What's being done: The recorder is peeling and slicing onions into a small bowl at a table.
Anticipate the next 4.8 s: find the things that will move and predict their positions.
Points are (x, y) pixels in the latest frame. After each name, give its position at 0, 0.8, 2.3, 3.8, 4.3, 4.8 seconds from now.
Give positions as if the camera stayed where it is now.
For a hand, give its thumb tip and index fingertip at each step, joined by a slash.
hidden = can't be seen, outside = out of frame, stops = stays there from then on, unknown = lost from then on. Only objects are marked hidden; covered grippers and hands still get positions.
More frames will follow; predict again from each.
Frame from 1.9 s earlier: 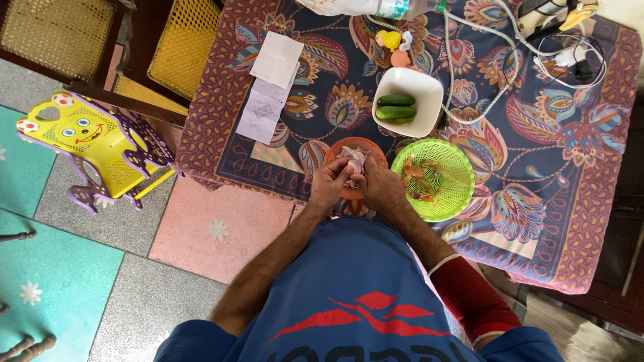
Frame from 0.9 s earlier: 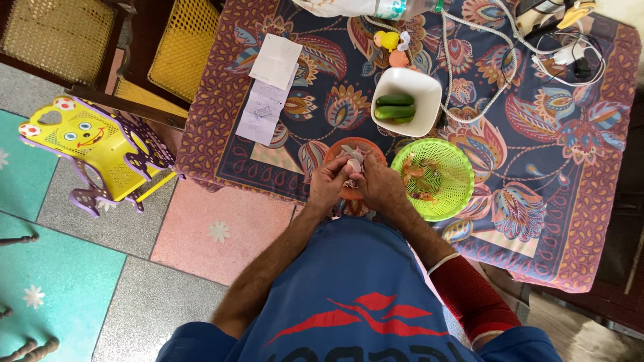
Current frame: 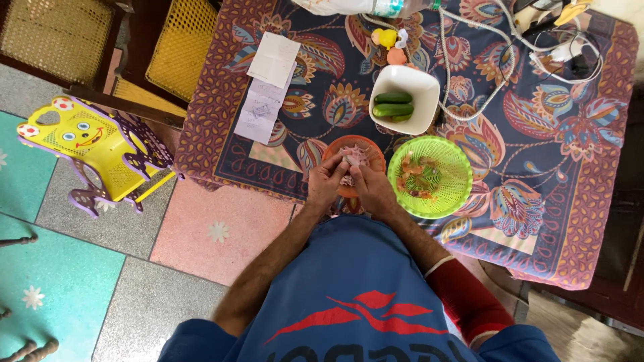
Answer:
right hand: (354, 170)/(353, 172) (352, 172)/(365, 162) (353, 170)/(363, 164) (351, 174)/(368, 152) (352, 171)/(364, 164) (353, 170)/(362, 171)

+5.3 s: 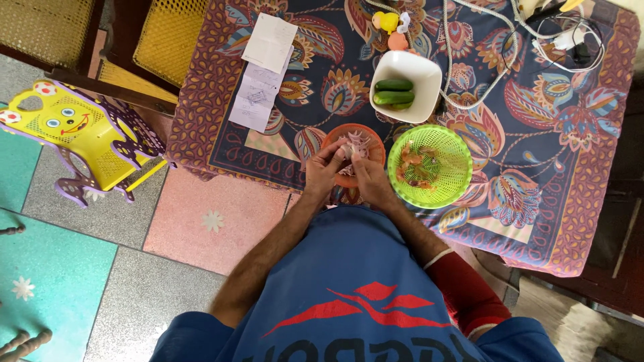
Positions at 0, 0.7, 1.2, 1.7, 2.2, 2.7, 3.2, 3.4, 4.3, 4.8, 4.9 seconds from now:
small knife with green handle: (352, 150) (346, 141) (344, 141) (344, 141) (343, 144) (339, 148) (348, 145) stops
left hand: (341, 150)/(347, 141) (342, 149)/(346, 142) (344, 149)/(346, 143) (344, 148)/(347, 145) (343, 146)/(346, 147) (343, 148)/(346, 156) (337, 147)/(339, 140) (340, 147)/(342, 141) (345, 147)/(347, 144) stops
right hand: (355, 158)/(346, 164) (344, 163)/(362, 142) (343, 163)/(361, 143) (342, 161)/(362, 149) (344, 161)/(359, 155) (344, 163)/(356, 160) (344, 161)/(358, 152) (343, 161)/(364, 135) (343, 160)/(361, 150) stops

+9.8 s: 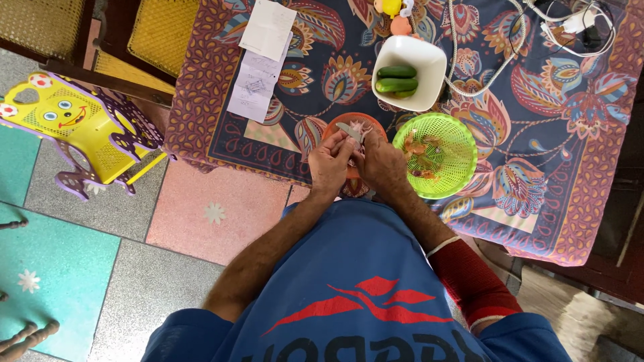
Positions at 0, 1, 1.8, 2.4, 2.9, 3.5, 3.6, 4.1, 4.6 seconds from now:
small knife with green handle: (352, 133) (346, 136) (353, 137) (351, 135) (349, 135) (348, 136) (348, 137) (348, 144) (352, 150)
left hand: (351, 141)/(351, 133) (351, 139)/(354, 145) (343, 141)/(342, 131) (350, 142)/(348, 132) (351, 140)/(352, 134) (353, 139)/(354, 151) (351, 139)/(353, 153) (346, 142)/(350, 138) (349, 145)/(349, 136)
right hand: (351, 150)/(368, 139) (351, 152)/(361, 146) (351, 155)/(365, 150) (351, 151)/(367, 145) (350, 150)/(365, 146) (352, 151)/(361, 144) (352, 152)/(360, 148) (353, 151)/(350, 159) (359, 147)/(352, 163)

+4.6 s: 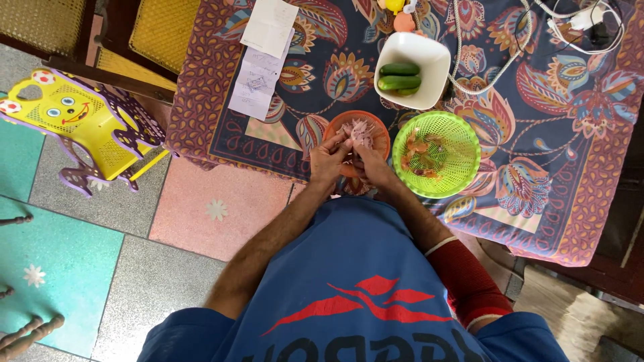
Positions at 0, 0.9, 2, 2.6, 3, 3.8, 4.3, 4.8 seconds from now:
small knife with green handle: (353, 147) (349, 138) (369, 140) (375, 135) (371, 131) (386, 142) (413, 150) (427, 158)
peeled red onion piece: (348, 144) (349, 144) hidden hidden (359, 137) (378, 149) (403, 156) (418, 161)
left hand: (349, 142)/(350, 132) (349, 144)/(351, 140) (356, 135)/(353, 133) (358, 128)/(356, 126) (360, 136)/(363, 131) (378, 149)/(380, 139) (406, 156)/(409, 154) (420, 161)/(424, 161)
right hand: (359, 143)/(353, 159) (359, 147)/(365, 151) (365, 147)/(372, 144) (367, 147)/(370, 142) (362, 141)/(360, 138) (386, 148)/(387, 156) (415, 157)/(403, 163) (442, 165)/(421, 181)

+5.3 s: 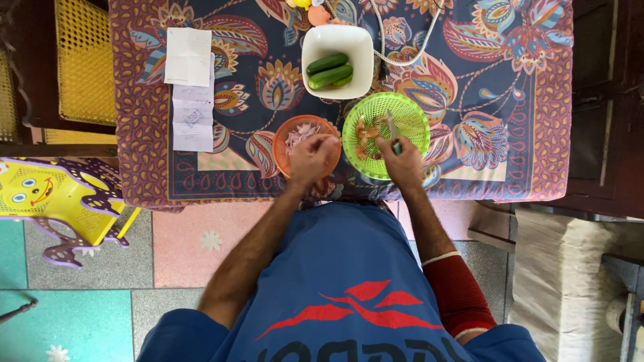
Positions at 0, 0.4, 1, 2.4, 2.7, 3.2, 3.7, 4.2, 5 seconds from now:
small knife with green handle: (393, 134) (344, 131) (306, 138) (321, 139) (314, 136) (307, 140) (304, 141) (309, 139) (320, 141)
left hand: (333, 141)/(334, 138) (307, 148)/(305, 139) (306, 154)/(298, 132) (307, 155)/(306, 145) (297, 152)/(302, 139) (299, 155)/(302, 148) (301, 158)/(301, 151) (306, 158)/(303, 152) (300, 152)/(296, 145)
right hand: (379, 141)/(390, 156) (342, 145)/(349, 140) (309, 152)/(312, 135) (318, 141)/(324, 137) (314, 147)/(315, 133) (313, 152)/(311, 139) (307, 154)/(310, 139) (313, 153)/(314, 139) (322, 153)/(324, 136)

